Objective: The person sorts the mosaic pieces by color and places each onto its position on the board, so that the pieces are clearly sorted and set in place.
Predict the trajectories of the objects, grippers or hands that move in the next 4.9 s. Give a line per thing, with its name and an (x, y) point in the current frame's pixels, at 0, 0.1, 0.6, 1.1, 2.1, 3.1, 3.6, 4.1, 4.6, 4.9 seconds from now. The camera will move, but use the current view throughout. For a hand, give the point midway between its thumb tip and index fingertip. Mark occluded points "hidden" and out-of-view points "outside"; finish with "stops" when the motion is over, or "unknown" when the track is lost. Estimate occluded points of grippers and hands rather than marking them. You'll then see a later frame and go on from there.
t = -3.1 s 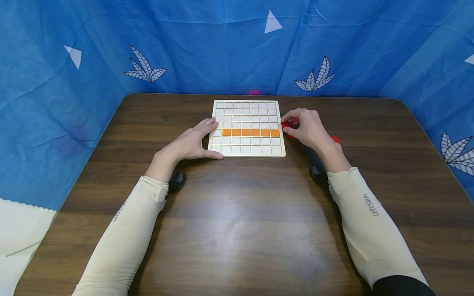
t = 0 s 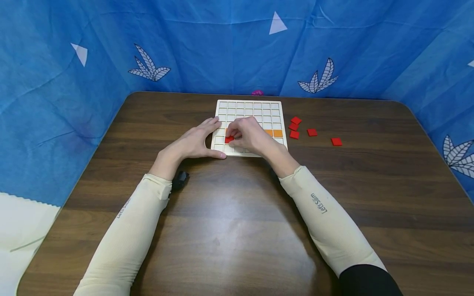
red square mosaic tile: (294, 135) (294, 135) (294, 135) (294, 135) (293, 135) (290, 134) (277, 132) (261, 133) (243, 135) (241, 137)
right hand: (227, 141) (227, 141) (242, 130) (270, 123) (296, 133) (291, 134) (275, 132) (257, 135) (240, 137) (238, 139)

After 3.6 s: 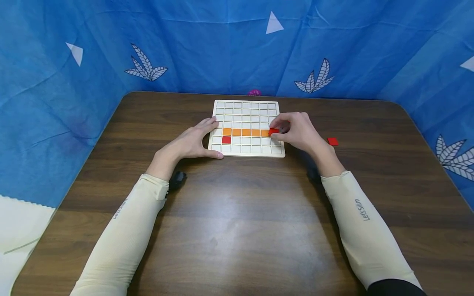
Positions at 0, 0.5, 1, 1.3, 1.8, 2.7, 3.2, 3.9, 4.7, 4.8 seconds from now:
red square mosaic tile: (274, 132) (258, 133) (240, 135) (238, 137) stops
right hand: (272, 132) (254, 135) (236, 137) (235, 139) (233, 141) (236, 138) (260, 132) (289, 132) stops

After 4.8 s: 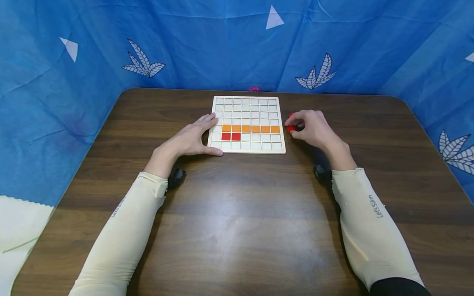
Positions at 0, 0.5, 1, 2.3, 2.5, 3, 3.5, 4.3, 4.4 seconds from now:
red square mosaic tile: (291, 128) (288, 126) (274, 128) (246, 136) stops
right hand: (290, 129) (287, 126) (271, 128) (243, 139) (243, 139) (252, 130) (278, 113) (294, 113) (294, 114)

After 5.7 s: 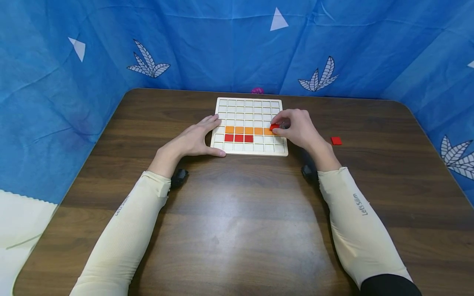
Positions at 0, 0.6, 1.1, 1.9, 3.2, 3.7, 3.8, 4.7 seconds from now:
red square mosaic tile: (275, 127) (265, 136) (261, 138) stops
red square mosaic tile: (313, 131) (313, 131) (313, 131) (313, 131) (313, 131) (313, 129) (312, 129) (300, 127)
right hand: (273, 126) (262, 136) (259, 139) (261, 131) (312, 123) (312, 128) (312, 128) (298, 126)

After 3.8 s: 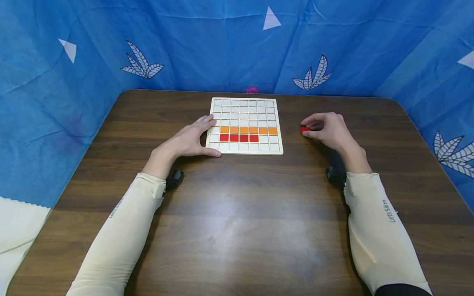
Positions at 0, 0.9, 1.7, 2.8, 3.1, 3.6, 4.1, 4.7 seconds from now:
red square mosaic tile: (305, 129) (293, 127) (270, 134) (263, 138) stops
right hand: (305, 128) (291, 126) (266, 135) (261, 139) (262, 138) (261, 139) (261, 141) (270, 134)

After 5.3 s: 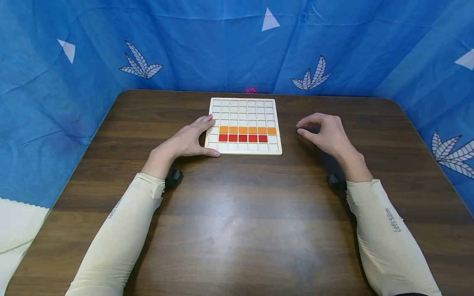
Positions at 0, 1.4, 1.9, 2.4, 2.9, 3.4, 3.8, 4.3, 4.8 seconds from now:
red square mosaic tile: hidden (329, 137) (328, 137) (320, 136) (299, 131) (279, 130) (275, 136) stops
right hand: (300, 128) (331, 137) (329, 137) (321, 136) (299, 130) (278, 129) (274, 135) (273, 137) (272, 138)

